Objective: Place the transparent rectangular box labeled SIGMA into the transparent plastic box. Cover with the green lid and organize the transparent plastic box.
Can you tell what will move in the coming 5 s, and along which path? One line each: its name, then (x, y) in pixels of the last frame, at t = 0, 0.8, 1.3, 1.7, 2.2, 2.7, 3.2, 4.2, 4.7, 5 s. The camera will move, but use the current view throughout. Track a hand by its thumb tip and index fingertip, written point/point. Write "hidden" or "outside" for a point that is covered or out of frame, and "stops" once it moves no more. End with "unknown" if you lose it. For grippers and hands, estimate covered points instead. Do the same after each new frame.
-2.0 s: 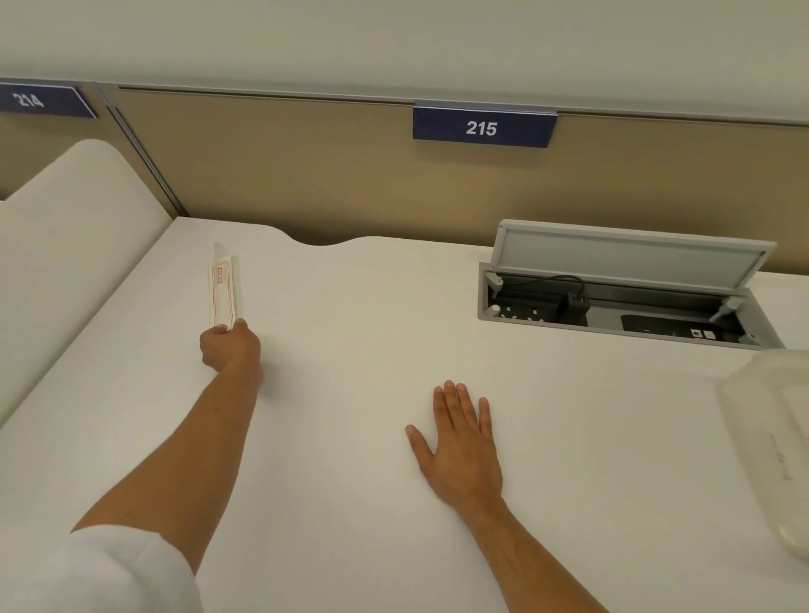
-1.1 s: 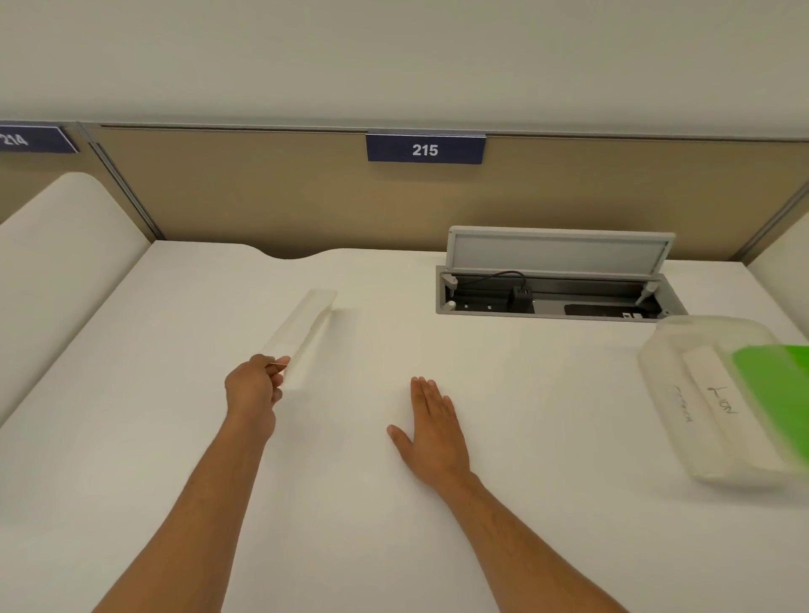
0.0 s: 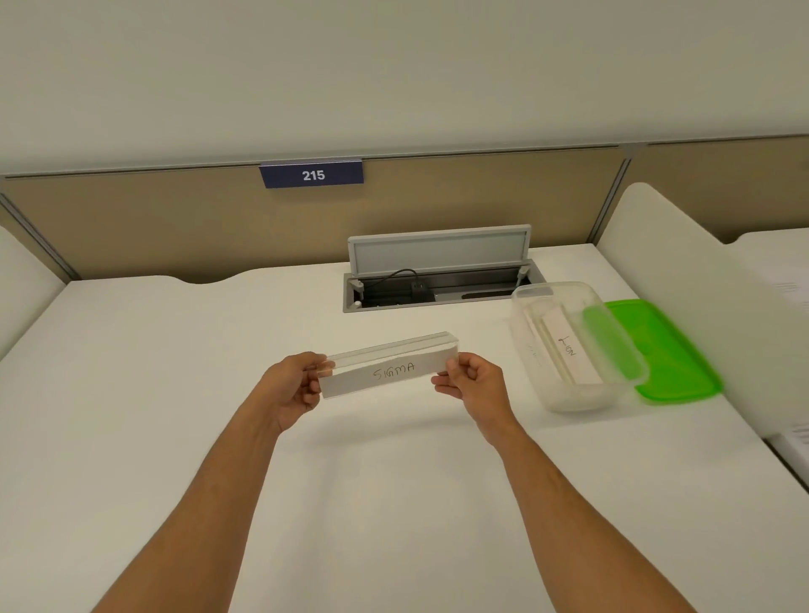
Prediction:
clear rectangular box labeled SIGMA: (388, 367) (453, 359) (505, 356) (541, 352) (599, 317) (583, 333) (574, 342) stops
green plastic lid: (652, 350) (652, 350) (652, 350) (652, 350) (652, 350) (652, 350) (652, 350) (639, 352) (642, 349) (639, 308)
left hand: (323, 364)/(330, 369) (395, 340)/(395, 335) (450, 331)/(454, 324) (495, 312)/(500, 305) (529, 322)/(515, 313) (541, 343)/(524, 318) (542, 343)/(523, 318) (542, 342)/(523, 320) (542, 343)/(523, 321) (542, 334)/(517, 322)
right hand: (450, 363)/(443, 363) (514, 361)/(520, 350) (535, 376)/(546, 335) (570, 385)/(570, 343) (600, 347)/(620, 341) (584, 356)/(600, 352) (581, 365)/(593, 355) (637, 391)/(647, 380) (656, 380)/(656, 389) (685, 344)/(687, 347)

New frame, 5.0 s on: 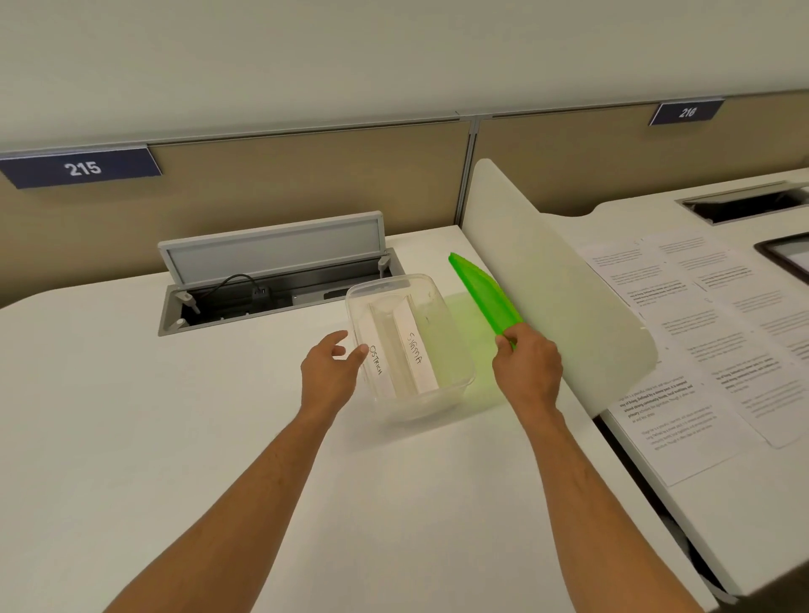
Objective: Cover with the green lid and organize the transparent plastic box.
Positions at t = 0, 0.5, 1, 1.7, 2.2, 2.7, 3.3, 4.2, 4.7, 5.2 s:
green plastic lid: (485, 294) (434, 246) (403, 291) (407, 330) (409, 333) (410, 332) (411, 335) (411, 339) (412, 348) (414, 350)
left hand: (363, 342)/(343, 330) (349, 322)/(335, 313) (349, 338)/(339, 323) (365, 368)/(354, 349) (366, 364)/(355, 349) (366, 361)/(355, 345) (367, 363)/(356, 355) (347, 311)/(354, 327) (347, 282)/(350, 310) (348, 282)/(351, 311)
right hand: (504, 338)/(507, 340) (481, 283)/(482, 287) (470, 321)/(461, 322) (467, 350)/(472, 367) (467, 356)/(475, 363) (468, 359)/(472, 362) (469, 366)/(469, 364) (449, 289)/(452, 323) (425, 268)/(440, 287) (427, 271)/(432, 289)

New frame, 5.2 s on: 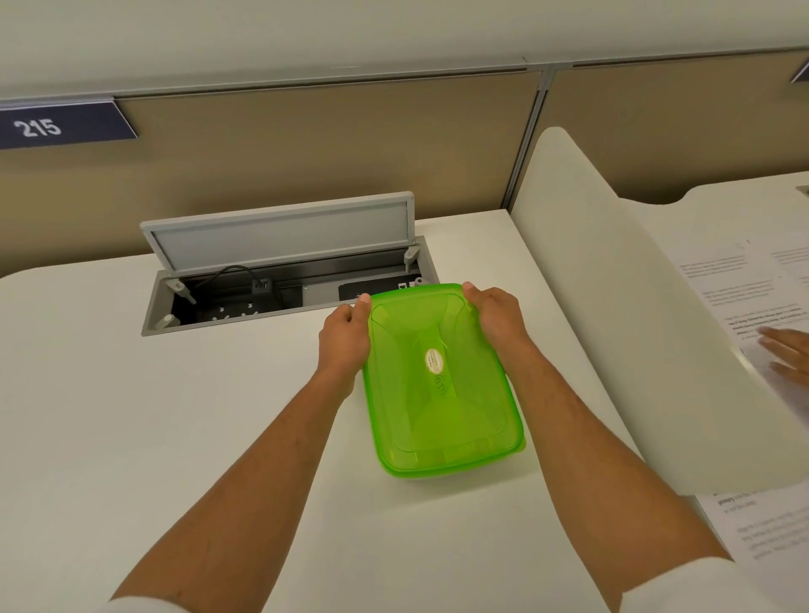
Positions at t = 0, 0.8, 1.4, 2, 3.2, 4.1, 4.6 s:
transparent plastic container: (441, 391) (441, 391) (440, 403) (438, 410) (439, 412) (440, 393) (440, 389)
left hand: (363, 294)/(364, 330) (363, 291)/(362, 326) (381, 369)/(366, 404) (380, 384)/(366, 415) (404, 431)/(372, 470) (362, 312)/(359, 350) (361, 294)/(366, 329)
right hand: (465, 282)/(470, 305) (462, 281)/(473, 310) (502, 358)/(507, 391) (503, 362)/(509, 410) (504, 363)/(506, 409) (476, 295)/(478, 321) (462, 282)/(469, 304)

